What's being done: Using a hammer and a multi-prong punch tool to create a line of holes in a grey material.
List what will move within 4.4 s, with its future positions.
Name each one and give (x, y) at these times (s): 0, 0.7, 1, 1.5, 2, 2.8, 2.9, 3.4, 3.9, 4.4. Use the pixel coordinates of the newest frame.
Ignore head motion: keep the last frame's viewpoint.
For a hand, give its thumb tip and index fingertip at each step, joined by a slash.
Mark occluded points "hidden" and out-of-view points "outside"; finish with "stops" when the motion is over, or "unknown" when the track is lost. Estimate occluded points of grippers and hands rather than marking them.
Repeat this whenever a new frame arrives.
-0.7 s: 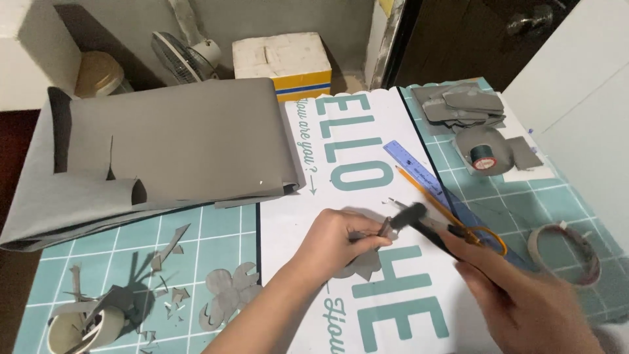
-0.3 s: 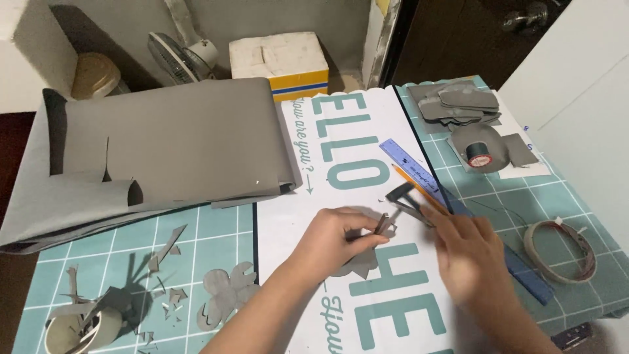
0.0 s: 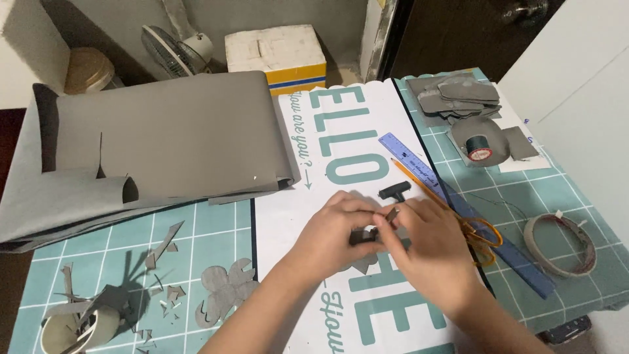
metal multi-prong punch: (384, 222) (407, 226) (408, 232) (414, 216) (439, 198) (400, 206) (399, 207) (395, 208) (392, 208) (387, 209)
grey leather cutout piece: (362, 254) (359, 244) (359, 243) (359, 247) (356, 242) stops
left hand: (384, 250)/(382, 233) (374, 226)/(378, 227) (373, 223)/(374, 226) (372, 234)/(378, 234) (365, 238)/(371, 230) (358, 237)/(352, 223) stops
right hand: (379, 227)/(386, 216) (406, 227)/(411, 220) (402, 233)/(407, 227) (417, 211)/(411, 219) (441, 189)/(427, 189) (400, 196)/(398, 205) (398, 197)/(398, 206) (394, 201)/(398, 210) (385, 202)/(395, 212) (374, 200)/(389, 219)

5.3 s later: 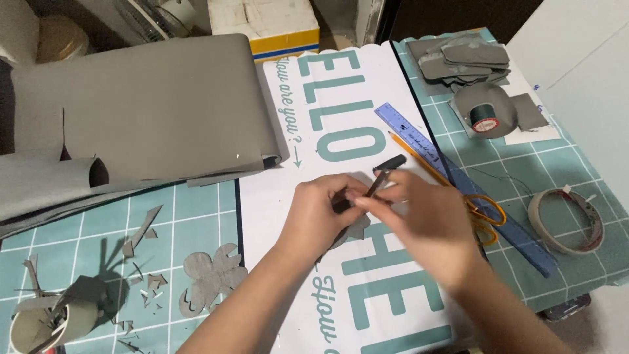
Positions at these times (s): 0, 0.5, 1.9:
left hand: (368, 212)/(367, 194) (373, 207)/(365, 208) (376, 207)/(365, 210)
right hand: (371, 196)/(387, 192) (419, 227)/(434, 210) (499, 257)/(460, 203)

